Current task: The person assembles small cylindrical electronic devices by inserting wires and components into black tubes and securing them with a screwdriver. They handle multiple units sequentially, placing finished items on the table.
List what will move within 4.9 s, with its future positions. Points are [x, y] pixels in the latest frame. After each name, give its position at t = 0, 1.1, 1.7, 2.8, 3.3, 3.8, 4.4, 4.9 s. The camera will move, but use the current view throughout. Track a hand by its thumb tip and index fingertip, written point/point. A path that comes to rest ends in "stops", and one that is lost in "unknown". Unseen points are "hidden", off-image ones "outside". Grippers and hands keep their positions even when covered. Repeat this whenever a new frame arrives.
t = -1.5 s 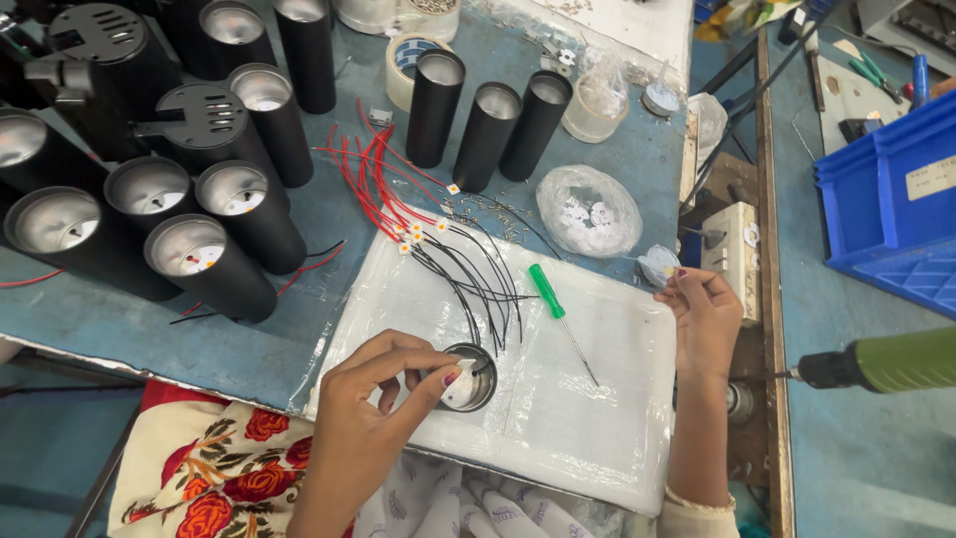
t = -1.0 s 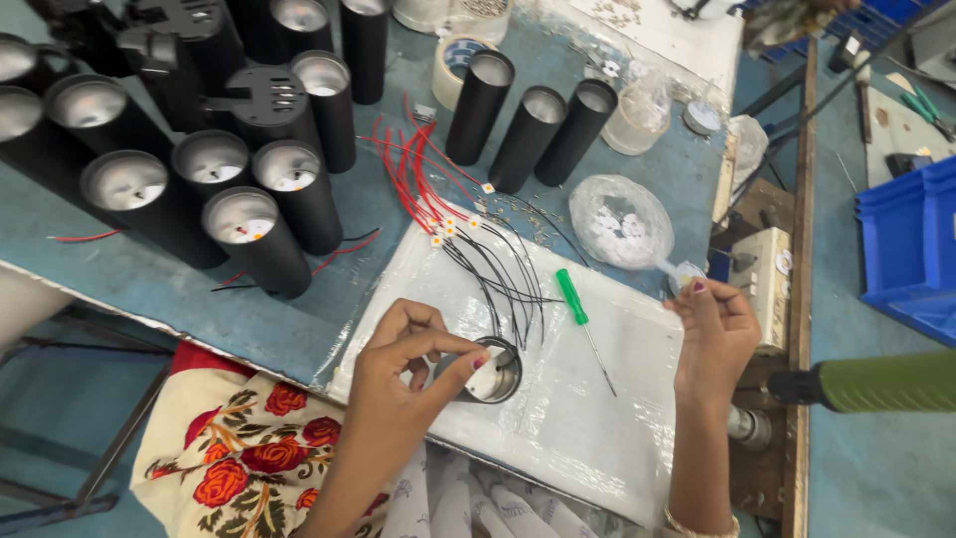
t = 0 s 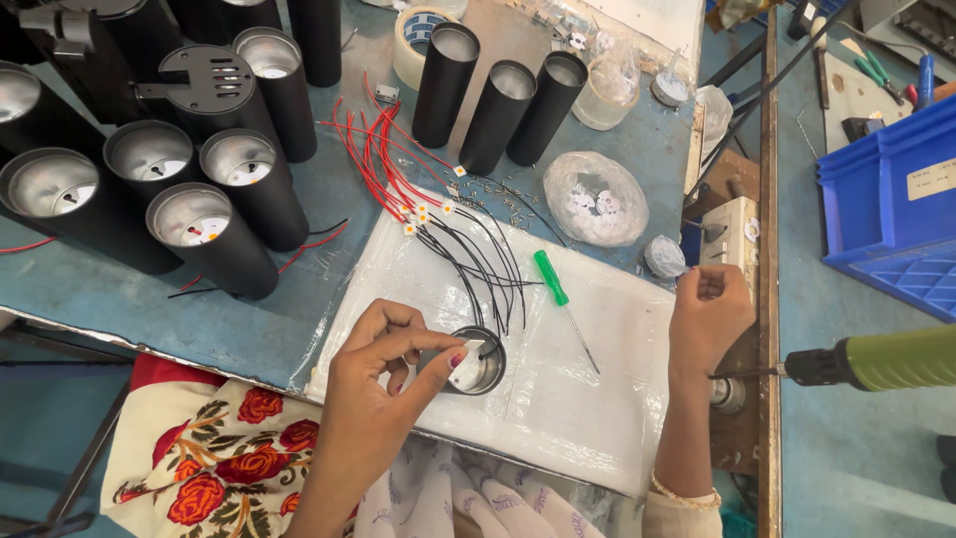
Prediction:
LED chip with red and black wires: [472, 347] [459, 324] [455, 323] [462, 328] [465, 328] [461, 327] [469, 326] [480, 354]
small white paste applicator strip: [680, 269] [528, 350] [479, 336] [488, 340] [497, 337] [492, 340] [511, 336] [695, 242]
left hand: [458, 363]/[459, 342] [439, 336]/[447, 348] [432, 332]/[451, 340] [442, 335]/[454, 346] [443, 336]/[453, 350] [440, 334]/[454, 346] [447, 337]/[453, 350] [455, 373]/[465, 361]
right hand: [691, 270]/[694, 274] [530, 353]/[536, 342] [503, 357]/[503, 352] [514, 362]/[521, 363] [524, 362]/[533, 365] [524, 362]/[534, 367] [533, 351]/[543, 348] [716, 264]/[726, 259]

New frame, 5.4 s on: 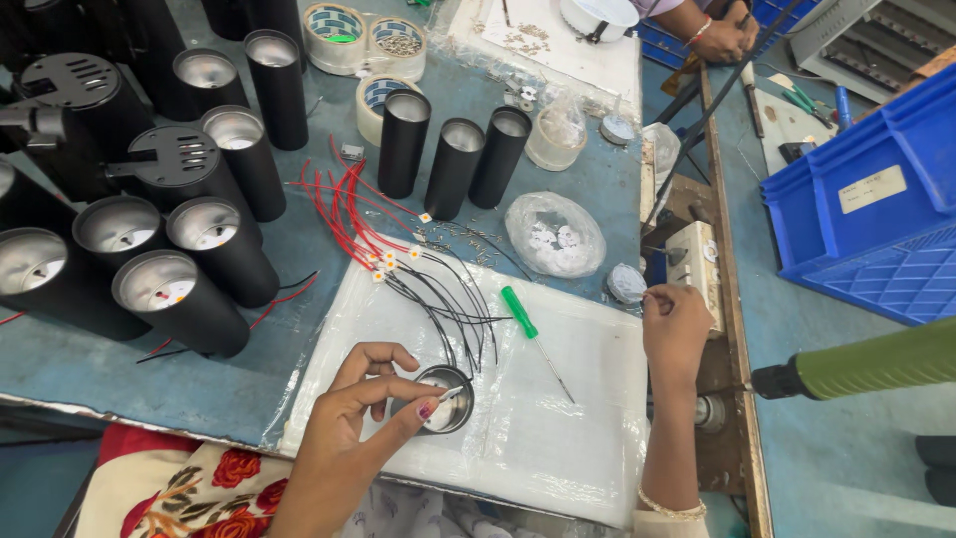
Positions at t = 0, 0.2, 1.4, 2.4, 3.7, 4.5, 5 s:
LED chip with red and black wires: [451, 393] [449, 393] [419, 406] [418, 410] hidden [399, 429] [403, 420]
left hand: [429, 413]/[438, 397] [427, 413]/[437, 397] [410, 436]/[417, 402] [386, 432]/[382, 417] [391, 425]/[399, 404] [390, 442]/[391, 420] [391, 430]/[393, 412]
right hand: [648, 299]/[652, 293] [616, 294]/[627, 274] [454, 407]/[451, 386] [449, 423]/[441, 410] [442, 416]/[437, 396] [432, 437]/[427, 420] [444, 430]/[427, 407]

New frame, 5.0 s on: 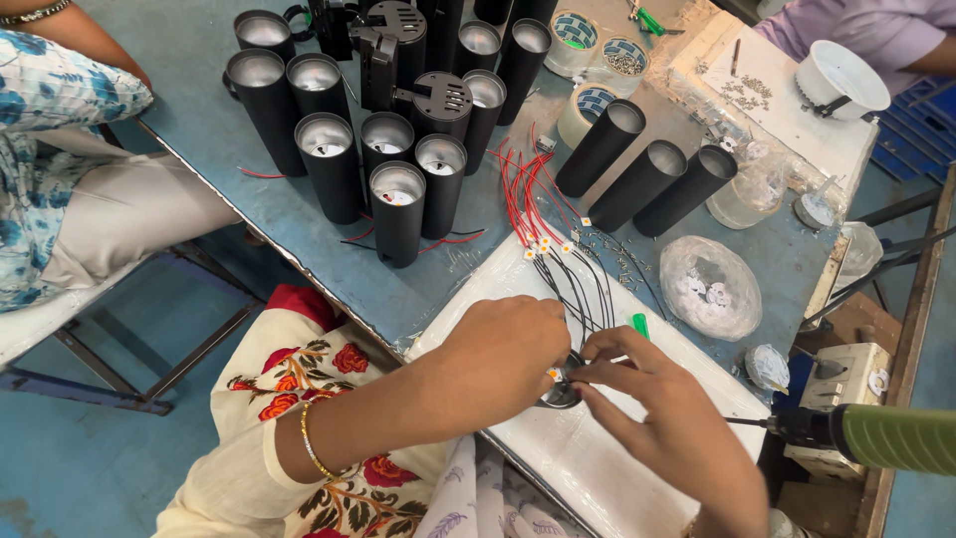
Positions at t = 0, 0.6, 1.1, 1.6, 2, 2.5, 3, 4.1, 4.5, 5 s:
black cylindrical tube housing: [556, 386] [557, 397] [561, 398] [550, 411] [549, 421] [555, 443] hidden hidden hidden [516, 408]
left hand: [544, 376]/[549, 363] [520, 406]/[538, 373] [517, 416]/[543, 382] [515, 425]/[548, 380] [510, 435]/[530, 400] [507, 455]/[522, 423] [507, 457]/[525, 403] [495, 437]/[506, 391] [494, 434]/[499, 397] [496, 436]/[492, 406]
right hand: [585, 400]/[576, 373] [537, 427]/[534, 367] [536, 432]/[555, 342] [526, 451]/[534, 387] [523, 458]/[538, 395] [530, 461]/[556, 415] [532, 455]/[547, 427] [530, 446]/[532, 404] [524, 444]/[529, 403] [511, 451]/[524, 406]

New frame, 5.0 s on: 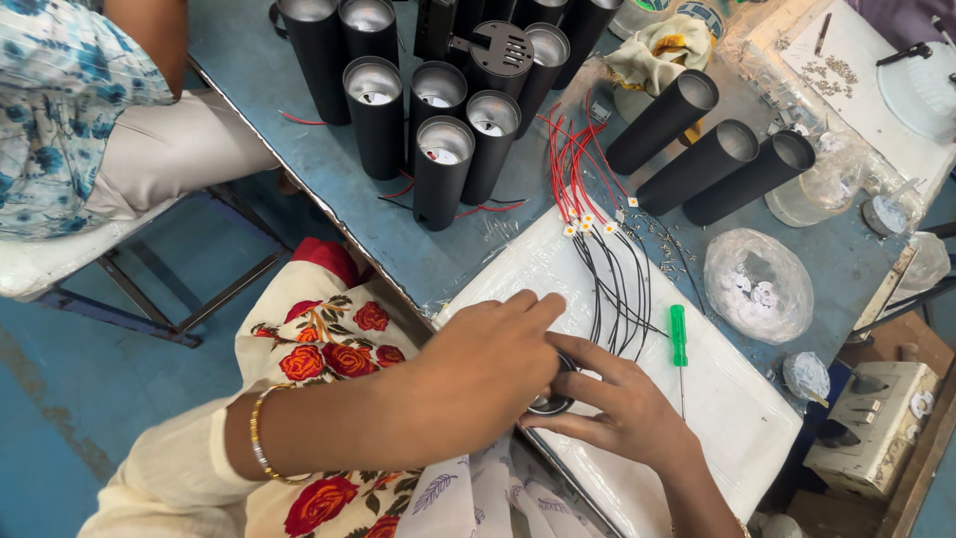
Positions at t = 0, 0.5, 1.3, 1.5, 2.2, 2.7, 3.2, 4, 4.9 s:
black cylindrical tube housing: [547, 389] [536, 396] [538, 410] [539, 402] [522, 405] [561, 405] [566, 403] [541, 393] [539, 401]
LED chip with red and black wires: hidden [538, 401] [539, 399] [539, 398] [522, 398] [563, 403] [569, 402] [551, 397] [553, 394]
white plastic LED holder disc: hidden hidden hidden hidden hidden hidden [742, 287] [686, 264] [566, 376]
left hand: [526, 414]/[524, 384] [510, 429]/[521, 392] [511, 422]/[510, 389] [515, 426]/[530, 386] [538, 451]/[548, 347] [569, 453]/[580, 365] [574, 447]/[587, 367] [561, 446]/[564, 357] [531, 400]/[554, 345]
right hand: [538, 430]/[555, 387] [538, 439]/[561, 383] [538, 447]/[565, 397] [539, 443]/[562, 381] [547, 437]/[551, 370] [754, 299]/[765, 272] [735, 287]/[752, 283] [689, 272]/[700, 279] [594, 378]/[604, 397]

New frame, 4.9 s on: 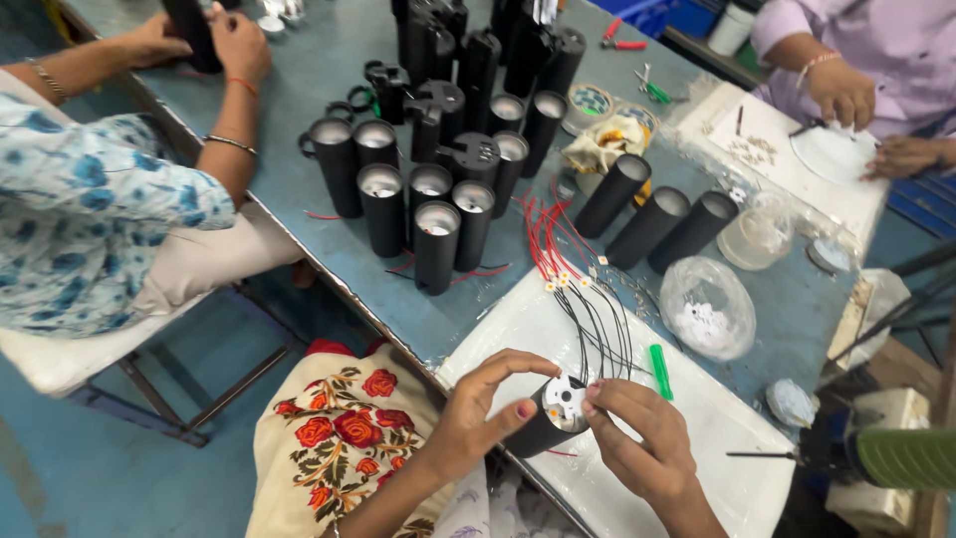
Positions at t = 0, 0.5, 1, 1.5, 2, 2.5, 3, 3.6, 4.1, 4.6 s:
black cylindrical tube housing: [541, 423] [541, 423] [541, 423] [554, 426] [551, 429] [550, 430] [560, 424] [565, 428] stops
white plastic LED holder disc: [565, 396] [566, 392] [560, 379] [600, 402] [557, 434] [553, 429] [558, 417] [562, 414] [567, 420] [564, 422]
left hand: [536, 412]/[551, 370] [557, 388]/[554, 386] [545, 366]/[556, 376] [575, 472]/[555, 359] [576, 474]/[554, 371] [570, 473]/[553, 384] [552, 459]/[548, 419] [545, 451]/[552, 420] [548, 453]/[553, 421] [540, 453]/[543, 429]
right hand: [589, 397]/[598, 410] [580, 392]/[588, 395] [576, 403]/[584, 383] [615, 414]/[612, 393] [584, 443]/[564, 417] [595, 406]/[591, 389] [557, 383]/[550, 371] stops

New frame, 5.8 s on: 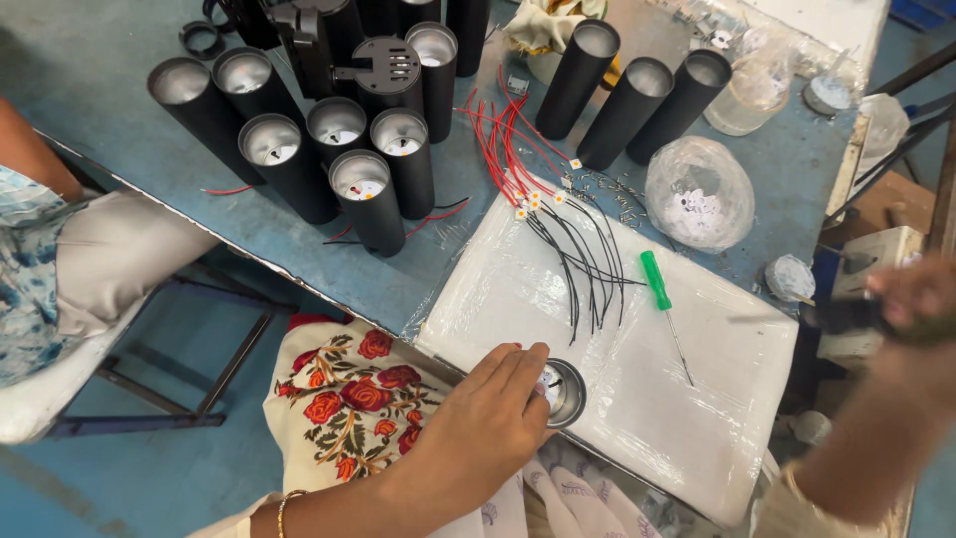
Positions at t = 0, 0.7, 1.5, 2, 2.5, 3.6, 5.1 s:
black cylindrical tube housing: [553, 393] [557, 372] [546, 360] [559, 349] [561, 329] [556, 338] [556, 338]
white plastic LED holder disc: [550, 387] [554, 369] [542, 361] [554, 349] [559, 329] stops
green hanging electric screwdriver: hidden [854, 107] [853, 85] [908, 107] [853, 90] [918, 70] outside
left hand: [536, 429]/[528, 395] [555, 439]/[537, 403] [559, 426]/[535, 393] [575, 414]/[550, 382] [598, 396]/[566, 361] [579, 183]/[582, 176] [613, 206]/[608, 196]

